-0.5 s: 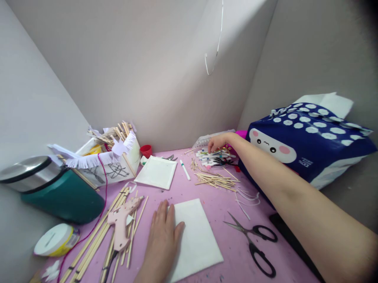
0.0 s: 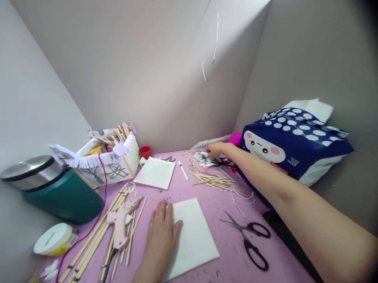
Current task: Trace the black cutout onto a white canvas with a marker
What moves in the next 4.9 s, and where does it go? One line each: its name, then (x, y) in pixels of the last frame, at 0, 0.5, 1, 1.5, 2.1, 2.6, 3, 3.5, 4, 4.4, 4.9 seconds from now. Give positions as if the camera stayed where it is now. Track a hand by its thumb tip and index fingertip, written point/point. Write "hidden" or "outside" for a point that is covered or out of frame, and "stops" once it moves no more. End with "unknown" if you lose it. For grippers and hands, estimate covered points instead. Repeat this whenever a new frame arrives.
clear plastic marker case: (210, 143) (211, 142) (211, 144) (211, 147) (210, 151) (212, 144) (210, 154) stops
white marker with blue tip: hidden hidden hidden hidden hidden (200, 151) (206, 153) (185, 206) (188, 213) (188, 211) (186, 210)
white cap of blue marker: hidden hidden hidden hidden hidden hidden (209, 148) (191, 198) (193, 202) (193, 199) (190, 197)
left hand: (176, 221)/(171, 206) (176, 221)/(171, 206) (176, 220)/(171, 206) (176, 221)/(171, 206) (176, 221)/(170, 206) (176, 221)/(170, 205) (177, 220)/(170, 204) (182, 220)/(181, 209) unknown

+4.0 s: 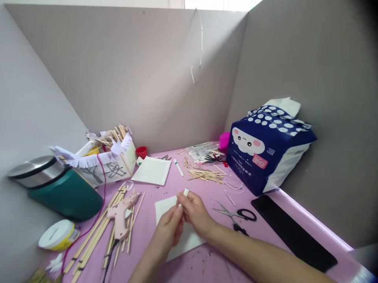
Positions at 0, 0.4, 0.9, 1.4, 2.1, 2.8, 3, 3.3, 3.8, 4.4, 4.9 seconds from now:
clear plastic marker case: (204, 149) (204, 149) (204, 149) (204, 149) (204, 149) (204, 149) (204, 149) (204, 149) (204, 149) (203, 140) (203, 143)
white marker with blue tip: (182, 201) (182, 199) (180, 199) (177, 203) (178, 204) (177, 206) (177, 206) (177, 208) (178, 203) (206, 144) (209, 146)
white cap of blue marker: (186, 192) (186, 189) (184, 188) (179, 194) (187, 186) (181, 197) (179, 199) (180, 201) (185, 193) hidden hidden
right hand: (178, 194)/(179, 204) (179, 189)/(179, 200) (177, 187)/(177, 199) (177, 185)/(177, 195) (186, 178)/(183, 186) (177, 191)/(178, 196) (176, 192)/(182, 199) (175, 195)/(183, 202) (179, 191)/(182, 195) (213, 143)/(211, 143) (210, 140)/(213, 143)

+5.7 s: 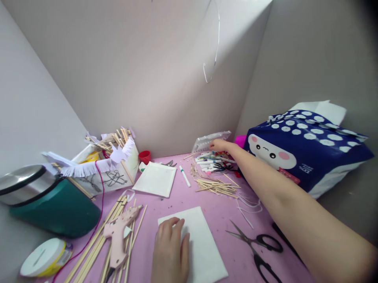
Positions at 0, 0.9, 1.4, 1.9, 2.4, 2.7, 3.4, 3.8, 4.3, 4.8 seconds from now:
clear plastic marker case: (211, 141) (213, 143) (212, 143) (213, 143) (213, 143) (213, 143) (213, 158) stops
white marker with brown tip: hidden hidden hidden hidden hidden hidden (189, 187) (194, 230) (191, 237) (187, 227)
white cap of brown marker: hidden hidden hidden hidden hidden hidden (193, 176) (200, 220) (195, 231) (214, 198)
left hand: (183, 236)/(185, 223) (184, 237)/(186, 224) (184, 237)/(186, 224) (185, 237)/(188, 225) (184, 237)/(187, 224) (185, 237)/(187, 224) (183, 234)/(179, 216) (189, 236)/(192, 247) (195, 237)/(194, 256) (186, 233)/(189, 243)
right hand: (207, 147)/(210, 149) (202, 156)/(203, 155) (198, 157)/(200, 155) (201, 159)/(202, 156) (199, 160)/(199, 157) (198, 159)/(198, 155) (191, 185)/(188, 178) (190, 227)/(196, 230) (193, 221)/(194, 229) (213, 189)/(214, 195)

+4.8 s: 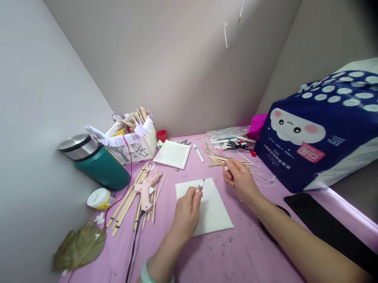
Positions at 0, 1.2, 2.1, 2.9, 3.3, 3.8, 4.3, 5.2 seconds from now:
white marker with brown tip: (200, 189) (184, 190) (200, 188) (242, 140) (239, 140) (213, 197) (224, 185) (221, 203)
white cap of brown marker: (226, 168) (214, 177) (238, 180) stops
black spider cutout: (236, 145) (236, 145) (236, 145) (234, 144) (232, 145) (201, 188) (199, 186) (202, 192)
left hand: (199, 192)/(201, 200) (179, 180)/(181, 180) (193, 184)/(201, 190) (176, 189)/(178, 182) (181, 190)/(183, 185) (194, 187)/(198, 189) (194, 187)/(193, 189) (194, 190)/(190, 188)
right hand: (225, 159)/(226, 166) (212, 176)/(212, 176) (206, 199)/(198, 192) (241, 146)/(236, 144) (237, 147)/(233, 146) (213, 193)/(202, 189) (216, 181)/(217, 176) (215, 199)/(213, 201)

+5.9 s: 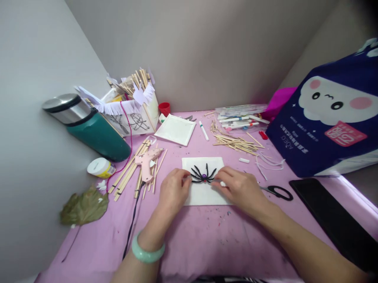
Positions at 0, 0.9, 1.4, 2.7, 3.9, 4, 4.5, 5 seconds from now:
white marker with brown tip: (224, 184) (256, 167) (249, 157) (241, 158) stops
left hand: (188, 178)/(190, 176) (204, 181)/(210, 176) (205, 182)/(209, 178) (204, 182)/(211, 177) (220, 194)/(214, 178) (224, 198)/(216, 179) (195, 182)/(202, 171) (206, 192)/(212, 177)
right hand: (217, 178)/(219, 180) (279, 143)/(255, 159) (259, 144)/(252, 154) (245, 150)/(241, 153) (245, 149)/(242, 153) (245, 149)/(241, 153) (251, 145)/(248, 150) (250, 146)/(245, 154)

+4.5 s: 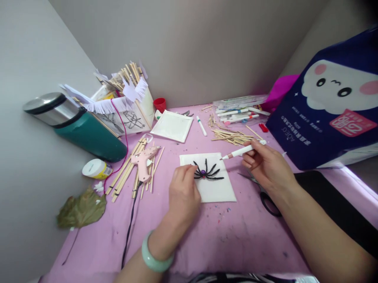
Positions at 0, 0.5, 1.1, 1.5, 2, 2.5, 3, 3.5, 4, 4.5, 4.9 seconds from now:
white marker with brown tip: (242, 151) (239, 152) (235, 153) (235, 153) (235, 154) (237, 154) (231, 152) (231, 153) (230, 155) (230, 156) (226, 160)
left hand: (193, 180)/(200, 169) (205, 190)/(211, 174) (204, 185)/(209, 173) (204, 182)/(210, 173) (208, 187)/(210, 176) (212, 189)/(210, 179) (210, 190)/(210, 178) stops
right hand: (251, 140)/(247, 145) (249, 141)/(245, 149) (247, 142)/(240, 151) (249, 142)/(241, 151) (236, 149)/(239, 153) (236, 147)/(235, 154) (225, 147)/(227, 152) (224, 150)/(226, 154) (224, 152)/(224, 155) (224, 153)/(224, 156) (220, 156)/(221, 161)

